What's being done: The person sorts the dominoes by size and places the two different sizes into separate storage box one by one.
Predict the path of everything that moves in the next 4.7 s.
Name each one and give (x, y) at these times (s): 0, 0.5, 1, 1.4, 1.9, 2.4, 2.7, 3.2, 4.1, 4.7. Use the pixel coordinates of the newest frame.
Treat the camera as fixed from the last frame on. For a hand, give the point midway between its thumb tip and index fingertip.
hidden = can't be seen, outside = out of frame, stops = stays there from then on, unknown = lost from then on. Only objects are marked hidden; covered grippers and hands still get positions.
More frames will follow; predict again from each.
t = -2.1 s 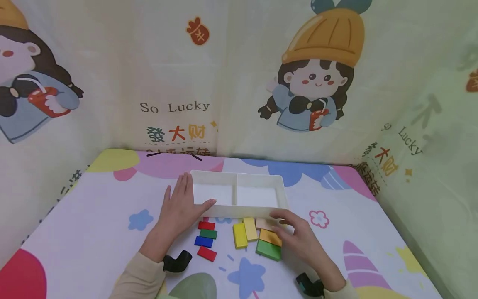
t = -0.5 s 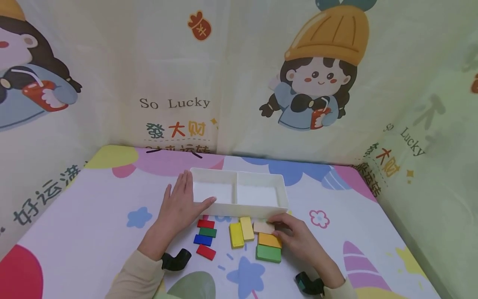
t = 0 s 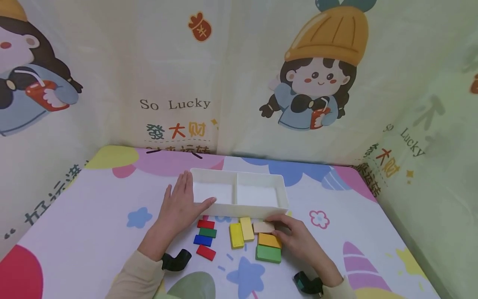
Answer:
natural wood domino block: (264, 227) (263, 226) (264, 223) (265, 215) (265, 202) (261, 195) (258, 192) (254, 191) (246, 192) (245, 190)
right hand: (269, 230) (268, 228) (271, 223) (272, 215) (272, 202) (268, 194) (265, 192) (259, 191) (248, 189) (245, 191)

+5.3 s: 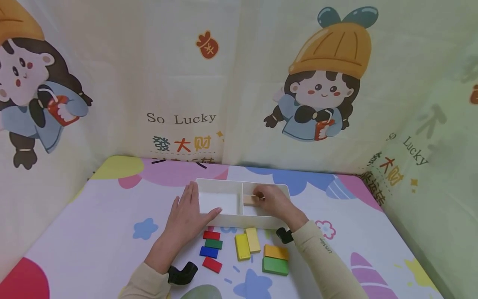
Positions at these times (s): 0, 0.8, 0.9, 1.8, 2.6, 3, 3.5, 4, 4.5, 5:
right hand: (253, 201) (257, 199) (259, 199) (276, 214) (283, 242) (282, 249) (283, 254) (283, 255) (280, 251) (274, 251)

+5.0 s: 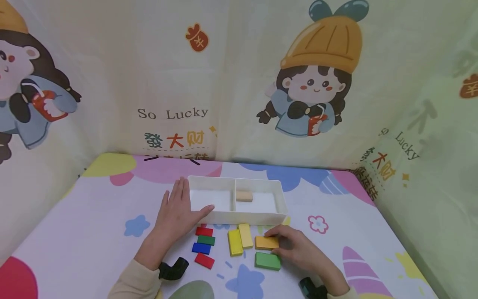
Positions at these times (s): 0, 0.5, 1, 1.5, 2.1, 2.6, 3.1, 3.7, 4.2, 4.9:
orange domino block: (267, 243) (267, 242) (269, 236) (267, 232) (264, 218) (261, 212) (258, 202) (254, 201) (248, 202) (245, 202)
right hand: (267, 247) (267, 244) (270, 240) (270, 235) (266, 222) (263, 215) (260, 205) (254, 204) (248, 204) (243, 204)

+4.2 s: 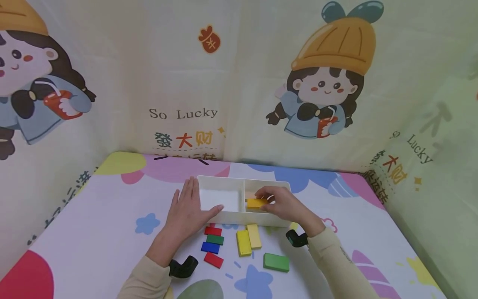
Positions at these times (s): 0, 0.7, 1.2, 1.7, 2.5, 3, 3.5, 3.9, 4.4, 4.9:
right hand: (257, 206) (252, 205) (249, 203) (249, 204) (274, 206) (276, 230) (281, 249) (278, 258) (277, 267) (274, 267)

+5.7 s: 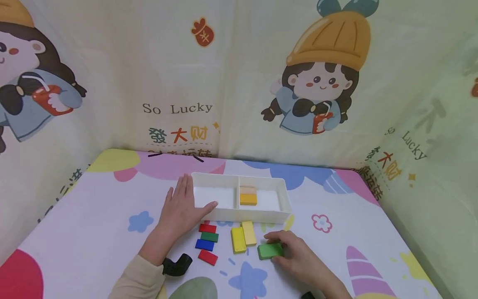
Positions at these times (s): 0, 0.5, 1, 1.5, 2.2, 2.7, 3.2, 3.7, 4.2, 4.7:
large light green domino block: (270, 251) (270, 248) (274, 241) (274, 230) (272, 214) (268, 203) (264, 200) (260, 199) (256, 200) (253, 202)
right hand: (268, 252) (270, 251) (274, 243) (275, 233) (273, 216) (268, 201) (263, 201) (259, 201) (254, 202) (251, 204)

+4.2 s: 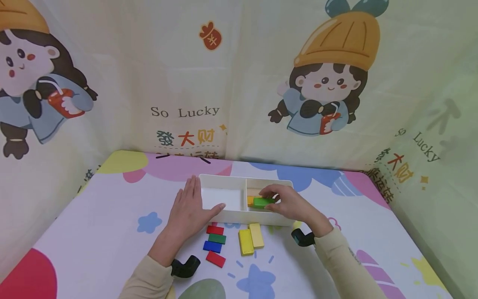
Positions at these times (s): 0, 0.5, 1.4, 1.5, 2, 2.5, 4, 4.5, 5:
right hand: (261, 204) (259, 206) (253, 209) (252, 209) (252, 209) (262, 202) (273, 236) stops

